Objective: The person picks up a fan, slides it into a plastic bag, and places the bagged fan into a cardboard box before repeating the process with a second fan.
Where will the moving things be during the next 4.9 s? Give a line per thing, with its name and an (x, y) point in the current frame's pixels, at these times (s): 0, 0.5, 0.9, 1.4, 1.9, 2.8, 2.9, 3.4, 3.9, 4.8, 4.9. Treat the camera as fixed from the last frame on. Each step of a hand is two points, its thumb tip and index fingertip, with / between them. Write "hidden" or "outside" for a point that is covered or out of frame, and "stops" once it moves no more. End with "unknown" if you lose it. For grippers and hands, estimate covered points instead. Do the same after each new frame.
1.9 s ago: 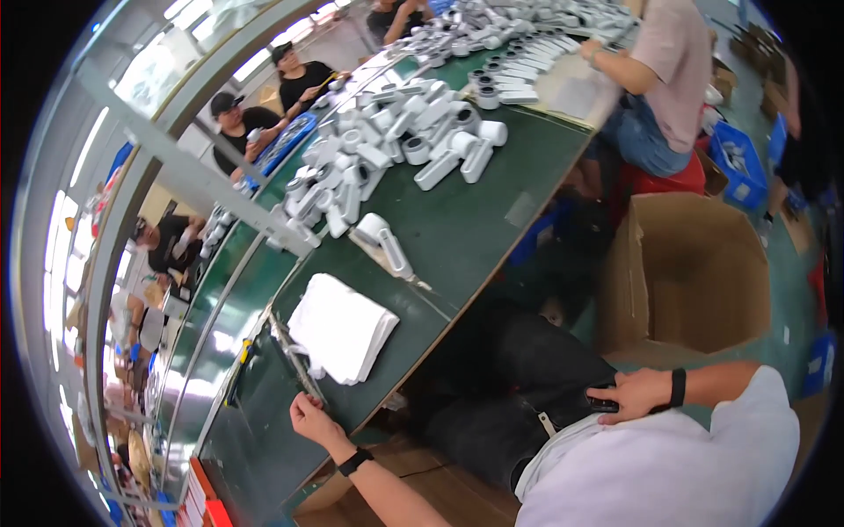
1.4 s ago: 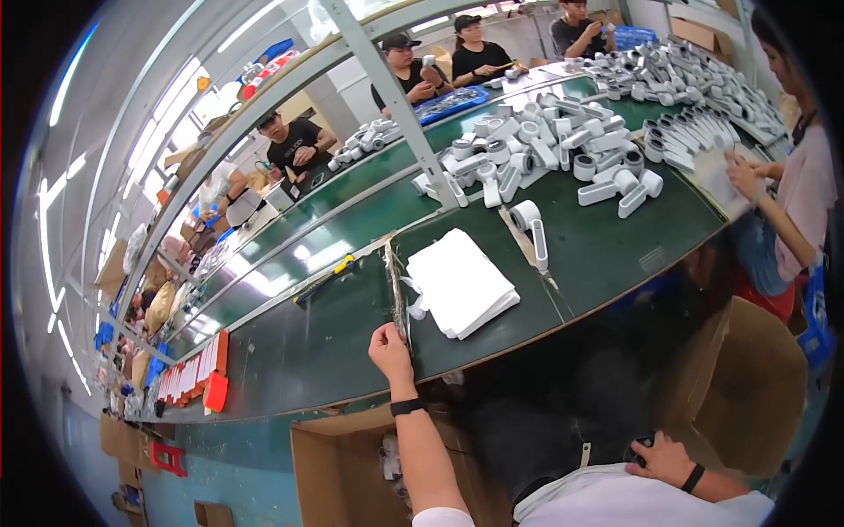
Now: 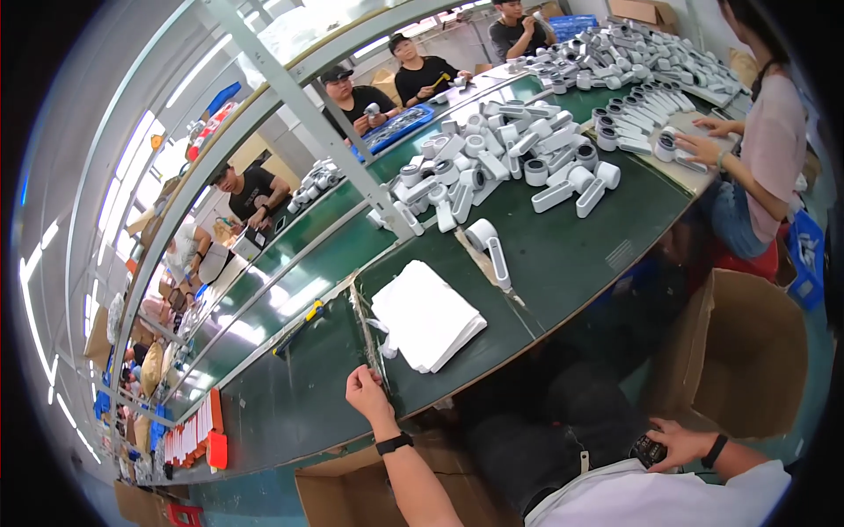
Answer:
white handheld fan: (492, 250) (492, 250) (492, 250) (492, 250) (478, 244) (463, 244) (460, 248) (456, 261) (457, 257) (459, 250) (462, 242)
left hand: (361, 366)/(367, 367) (357, 367)/(363, 369) (351, 371)/(356, 373) (357, 374)/(361, 376) (385, 357)/(386, 355) (437, 323)/(436, 312) (437, 318)/(424, 297) (446, 304)/(418, 290) (456, 302)/(431, 292) (428, 293)/(425, 284) (416, 296)/(412, 289)
right hand: (649, 475)/(645, 440) (631, 459)/(638, 437) (635, 444)/(640, 431) (581, 325)/(578, 305) (480, 251)/(488, 258) (467, 260)/(458, 258) (466, 269)/(455, 265) (464, 295)/(450, 280) (465, 290)/(453, 276) (462, 287)/(454, 271) (462, 279)/(455, 263)

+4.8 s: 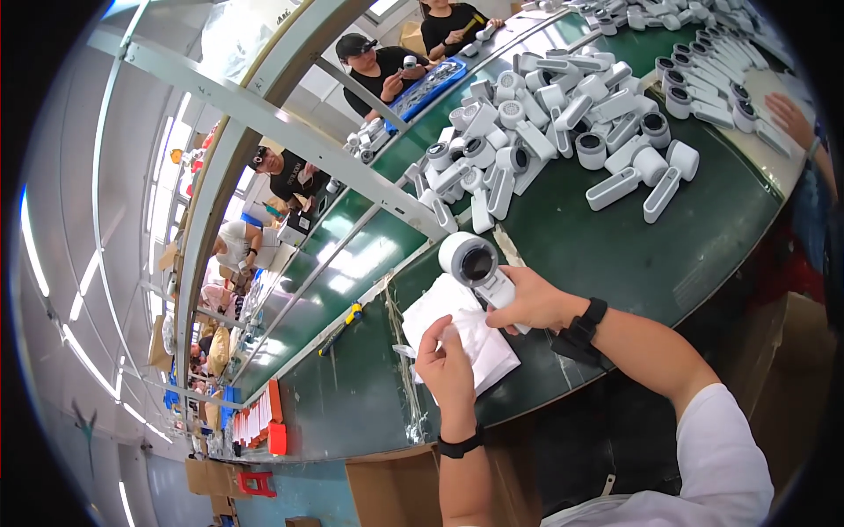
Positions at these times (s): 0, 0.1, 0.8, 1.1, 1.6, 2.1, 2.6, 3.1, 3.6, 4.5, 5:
white handheld fan: (487, 279) (491, 269) (490, 342) (490, 348) (477, 328) (489, 310) (483, 295) (483, 289) (488, 285) (385, 347) (363, 387)
clear plastic bag: (468, 332) (460, 337) (441, 316) (453, 321) (445, 325) (447, 292) (440, 270) (446, 270) (468, 281) (379, 342) (358, 381)
left hand: (452, 329)/(449, 316) (439, 333)/(435, 322) (425, 319)/(422, 310) (442, 329)/(446, 315) (431, 331)/(436, 319) (483, 325)/(479, 308) (472, 326)/(465, 313) (492, 330)/(486, 326) (502, 317)/(486, 304) (385, 374)/(376, 361) (355, 391)/(362, 390)
right hand: (490, 326)/(483, 300) (490, 316)/(485, 290) (508, 351)/(474, 321) (508, 355)/(465, 297) (496, 335)/(474, 310) (492, 315)/(479, 273) (487, 297)/(473, 284) (486, 300)/(475, 270) (483, 289)/(468, 279) (494, 320)/(482, 321) (492, 323)/(484, 321)

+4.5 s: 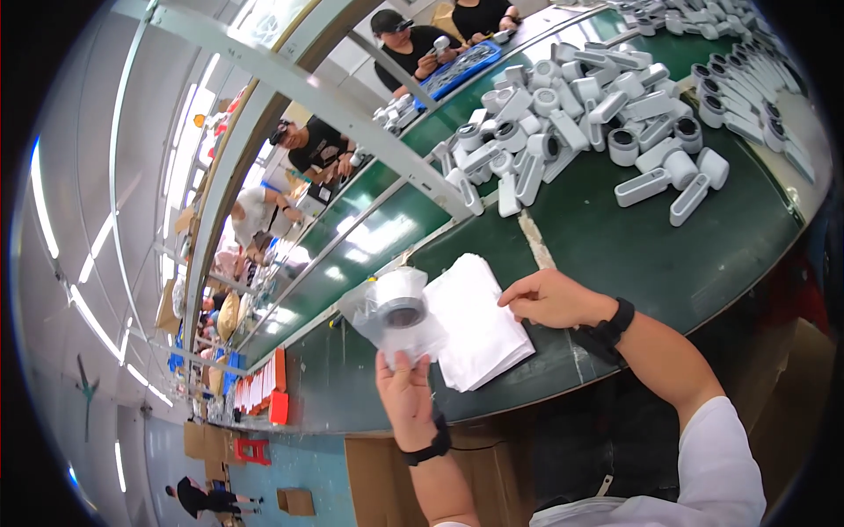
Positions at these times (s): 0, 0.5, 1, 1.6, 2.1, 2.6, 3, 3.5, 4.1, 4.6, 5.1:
white handheld fan: (400, 323) (372, 362) (374, 357) (380, 349) (374, 348) (376, 355) stops
white handheld fan: (699, 187) (699, 187) (699, 187) (699, 187) (699, 187) (699, 187) (703, 183) (722, 250) (614, 356) (611, 368) (611, 370)
clear plastic bag: (394, 318) (367, 356) (372, 354) (376, 343) (372, 345) (373, 355) stops
left hand: (398, 351)/(389, 337) (363, 366)/(370, 365) (380, 382)/(363, 383) (393, 346)/(365, 345) (383, 344)/(355, 346) (429, 376)/(431, 377) (435, 372)/(437, 373) (497, 351)/(487, 346) (480, 346)/(473, 339) (464, 343)/(463, 337) (449, 339)/(450, 334)
right hand: (513, 306)/(501, 305) (511, 308)/(503, 306) (514, 307)/(504, 306) (513, 307)/(503, 303) (505, 311)/(495, 306) (565, 243)/(560, 238) (686, 186)/(711, 162) (720, 293)/(711, 250) (617, 385)/(607, 359) (612, 392)/(604, 375) (610, 397)/(602, 378)

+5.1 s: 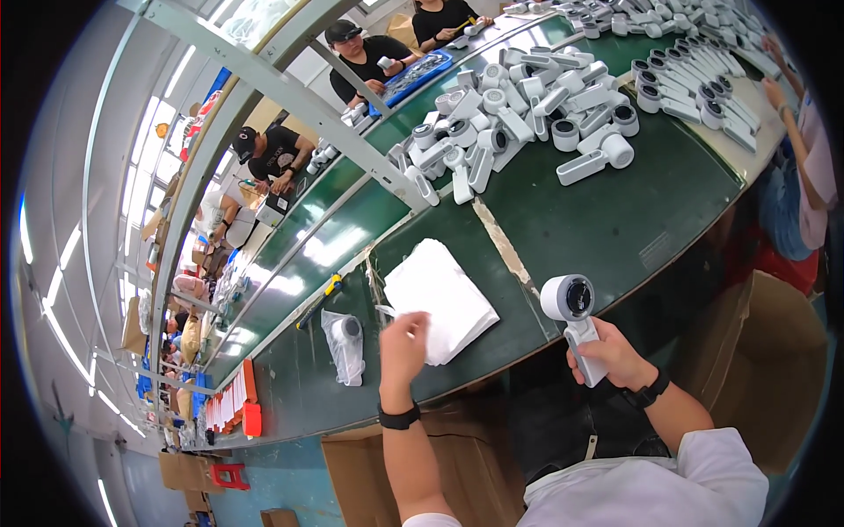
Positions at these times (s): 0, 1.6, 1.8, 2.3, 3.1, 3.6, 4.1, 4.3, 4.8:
white handheld fan: (576, 324) (555, 322) (547, 374) (523, 343) (519, 323) (501, 331) (432, 346) (372, 372) (324, 368)
clear plastic bag: hidden (472, 318) (491, 328) (487, 309) (486, 290) (497, 326) (448, 343) (385, 366) (320, 365)
left hand: (419, 317)/(420, 314) (445, 331)/(446, 325) (461, 330)/(459, 322) (477, 345)/(472, 331) (488, 352)/(482, 345) (497, 365)/(490, 342) (450, 381)/(446, 348) (400, 396)/(381, 377) (332, 386)/(315, 386)
right hand: (580, 349)/(569, 335) (546, 352)/(547, 315) (570, 387)/(547, 306) (542, 365)/(525, 323) (522, 344)/(536, 303) (513, 348)/(517, 322) (529, 343)/(521, 334) (526, 353)/(521, 343) (547, 311)/(548, 307)

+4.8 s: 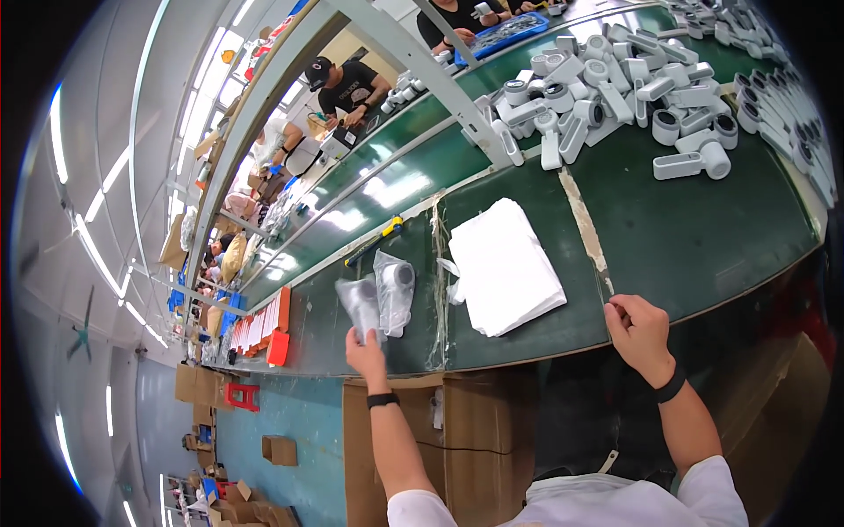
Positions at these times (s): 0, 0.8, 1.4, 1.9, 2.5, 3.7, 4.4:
white handheld fan: (363, 312) (384, 298) stops
clear plastic bag: (360, 308) (384, 296) (377, 299) stops
left hand: (368, 332)/(349, 329) (382, 337)/(369, 321) (361, 347)/(349, 338) (387, 335)/(361, 318) (376, 332)/(363, 326) (387, 339)/(363, 325) (438, 324)/(438, 320)
right hand: (613, 307)/(614, 302) (612, 309)/(614, 306) (610, 309)/(613, 307) (612, 308)/(615, 306) (611, 308)/(614, 306) (611, 308)/(613, 306) (638, 320)/(635, 312)

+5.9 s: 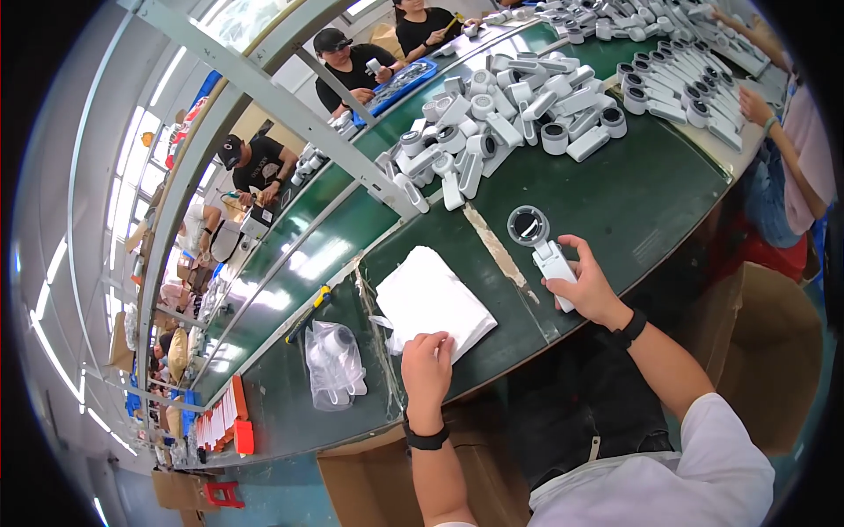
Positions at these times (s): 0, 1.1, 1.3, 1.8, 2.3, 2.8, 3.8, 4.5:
white handheld fan: (542, 253) (517, 382) (512, 375) (505, 358) (502, 351) (492, 334) (469, 356) (416, 370)
clear plastic bag: hidden (465, 327) (461, 331) (463, 330) (468, 326) (482, 327) (459, 351) (420, 366)
left hand: (450, 340)/(442, 335) (457, 345)/(456, 340) (451, 356)/(451, 351) (456, 362)/(455, 359) (456, 362)/(455, 359) (504, 365)/(503, 360) (470, 379)/(483, 351) (430, 391)/(432, 364)
right hand: (552, 284)/(559, 238) (540, 392)/(520, 324) (534, 380)/(514, 324) (522, 376)/(502, 335) (513, 366)/(504, 323) (508, 357)/(522, 297) (501, 350)/(505, 330) (480, 395)/(485, 374)

